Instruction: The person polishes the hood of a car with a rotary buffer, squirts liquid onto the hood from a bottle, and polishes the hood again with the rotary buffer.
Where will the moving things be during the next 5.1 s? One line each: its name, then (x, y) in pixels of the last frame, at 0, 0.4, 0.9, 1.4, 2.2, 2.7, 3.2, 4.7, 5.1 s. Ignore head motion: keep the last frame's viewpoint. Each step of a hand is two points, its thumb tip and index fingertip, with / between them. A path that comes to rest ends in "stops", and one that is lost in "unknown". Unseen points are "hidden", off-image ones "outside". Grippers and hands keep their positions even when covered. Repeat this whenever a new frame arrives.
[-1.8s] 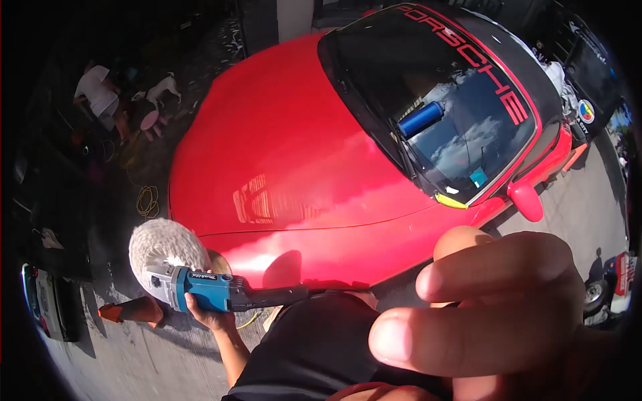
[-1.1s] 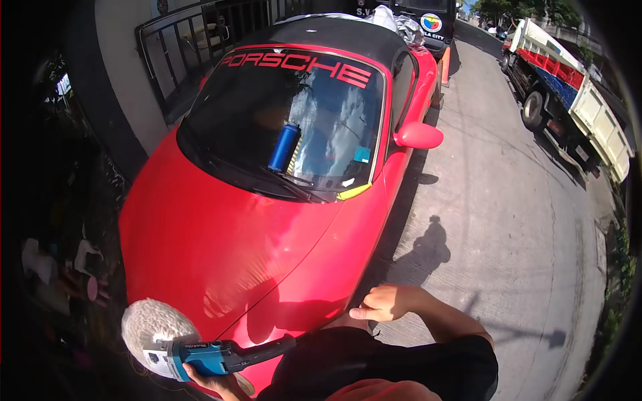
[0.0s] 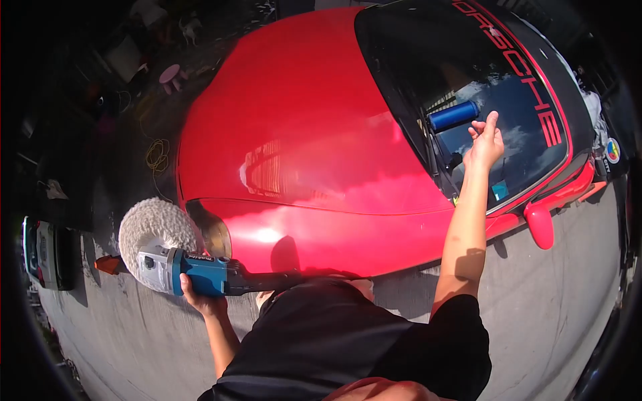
blue rotary buffer with white wool pad: (188, 273) (188, 283) (203, 243) (210, 262) (213, 271) (216, 270) (216, 279) (295, 212) (356, 234)
blue squeeze bottle: (452, 116) (460, 115) (344, 112) (309, 122) (351, 109) (436, 164) (385, 183) (461, 115) (461, 115)
left hand: (179, 277)/(190, 256) (183, 285)/(193, 271) (205, 240)/(206, 235) (209, 260)/(211, 254) (212, 269)/(214, 263) (212, 269)/(214, 260) (212, 278)/(215, 267) (295, 210)/(296, 203) (364, 241)/(363, 223)
right hand: (495, 115)/(484, 123) (443, 106)/(459, 128) (361, 118)/(354, 99) (327, 120)/(317, 114) (371, 117)/(364, 107) (452, 176)/(450, 161) (389, 200)/(384, 192) (334, 267)/(334, 258) (348, 300)/(357, 292)

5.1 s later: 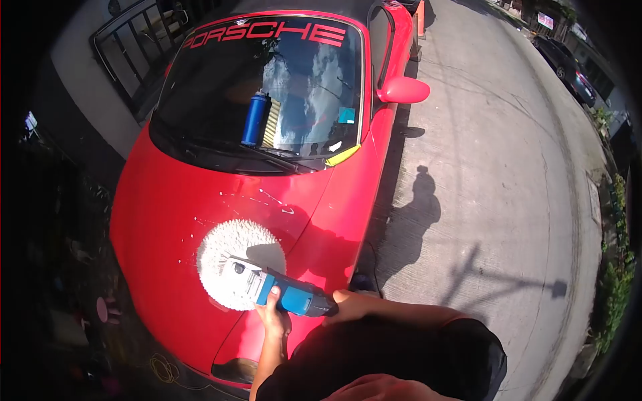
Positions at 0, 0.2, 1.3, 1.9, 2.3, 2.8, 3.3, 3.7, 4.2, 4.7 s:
blue rotary buffer with white wool pad: (270, 289) (265, 296) (270, 245) (265, 260) (255, 297) (265, 272) (279, 265) (240, 321) (245, 324) (289, 237)
left hand: (273, 289)/(265, 278) (269, 299)/(260, 285) (266, 236)/(270, 235) (263, 255)/(258, 249) (241, 292)/(255, 286) (263, 266)/(262, 264) (281, 258)/(270, 262) (238, 314)/(237, 313) (239, 315)/(240, 314) (296, 229)/(282, 231)
right hand: (324, 326)/(330, 311) (325, 328)/(325, 314) (287, 297)/(291, 289) (282, 311)/(288, 309) (292, 331)/(295, 321) (292, 318)/(298, 315) (301, 315)/(305, 313) (281, 352)/(285, 350) (286, 355)/(288, 352) (302, 296)/(306, 298)

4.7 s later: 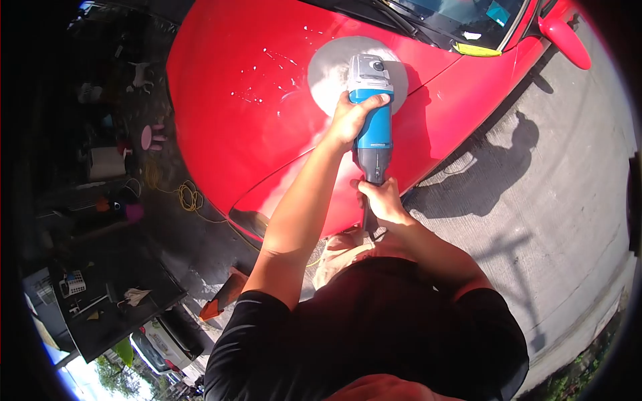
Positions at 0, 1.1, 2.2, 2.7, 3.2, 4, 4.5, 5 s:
blue rotary buffer with white wool pad: (371, 106) (379, 93) (295, 162) (244, 208) (271, 192) (237, 210) (234, 215) (231, 215)
left hand: (385, 100)/(366, 94) (163, 380)/(200, 386) (299, 164)/(304, 157) (245, 202)/(254, 199) (271, 188)/(292, 184) (237, 202)/(248, 201) (233, 208)/(246, 206) (231, 210)/(243, 209)
right hand: (352, 184)/(356, 188) (340, 150)/(343, 153) (295, 224)/(301, 225) (263, 249)/(269, 244) (289, 245)/(303, 249) (253, 244)/(265, 246) (249, 249)/(259, 249) (246, 250)/(257, 249)

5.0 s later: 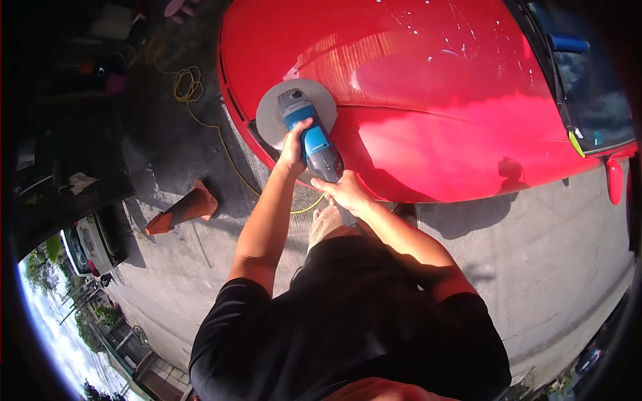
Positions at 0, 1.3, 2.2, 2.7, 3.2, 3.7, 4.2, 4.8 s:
blue rotary buffer with white wool pad: (306, 125) (385, 121) (474, 149) (362, 125) (315, 121) (379, 116) (361, 115) (330, 118)
left hand: (309, 119)/(317, 126) (396, 122)/(388, 120) (492, 154)/(475, 142) (373, 121)/(370, 122) (320, 113)/(333, 122) (391, 115)/(385, 114) (372, 112)/(367, 113) (335, 112)/(341, 119)
right hand: (313, 182)/(324, 186) (376, 192)/(383, 201) (453, 223)/(460, 222) (373, 203)/(386, 187) (347, 205)/(360, 202) (388, 213)/(398, 206) (378, 210)/(390, 208) (360, 204)/(369, 201)

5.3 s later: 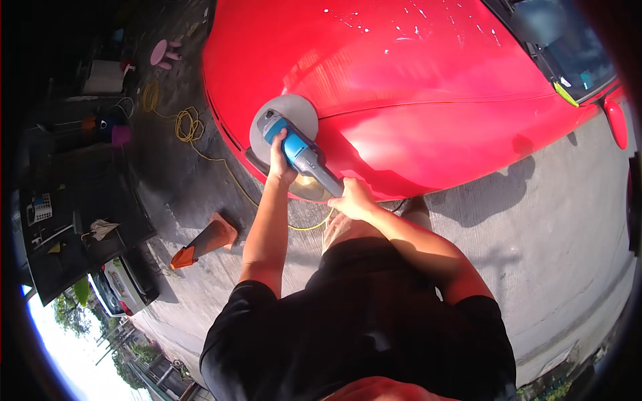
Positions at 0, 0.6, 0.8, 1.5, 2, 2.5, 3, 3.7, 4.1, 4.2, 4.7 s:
blue rotary buffer with white wool pad: (287, 138) (322, 117) (315, 121) (302, 129) (358, 111) (340, 116) (348, 127) (547, 125) (546, 121) (523, 121) (341, 126)
left hand: (283, 129)/(298, 130) (327, 111)/(330, 113) (320, 115)/(324, 117) (306, 121)/(315, 125) (368, 106)/(363, 105) (348, 112)/(345, 111) (353, 116)/(358, 119) (554, 118)/(539, 122) (556, 121)/(540, 117) (535, 120)/(519, 116) (341, 114)/(355, 120)
right hand: (331, 202)/(342, 193) (359, 199)/(363, 189) (355, 199)/(361, 191) (349, 201)/(360, 195) (375, 201)/(381, 189) (368, 202)/(377, 196) (376, 211)/(392, 201) (539, 227)/(539, 224) (542, 219)/(542, 220) (521, 225)/(523, 225) (388, 210)/(402, 202)

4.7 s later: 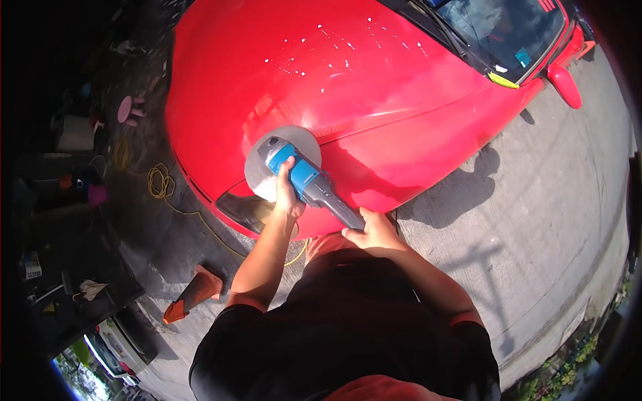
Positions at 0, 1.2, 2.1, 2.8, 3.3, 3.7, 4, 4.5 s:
blue rotary buffer with white wool pad: (291, 167) (409, 56) (363, 72) (291, 111) (316, 37) (379, 42) (431, 88) (485, 107)
left hand: (289, 157)/(304, 160) (422, 53)/(408, 54) (369, 60)/(364, 65) (292, 99)/(302, 103) (317, 26)/(321, 36) (385, 31)/(382, 43) (446, 81)/(428, 81) (493, 96)/(474, 98)
right hand: (345, 232)/(357, 223) (409, 137)/(417, 137) (399, 143)/(407, 136) (345, 163)/(357, 152) (349, 95)/(364, 90) (407, 113)/(417, 110) (444, 170)/(449, 165) (491, 189)/(492, 183)

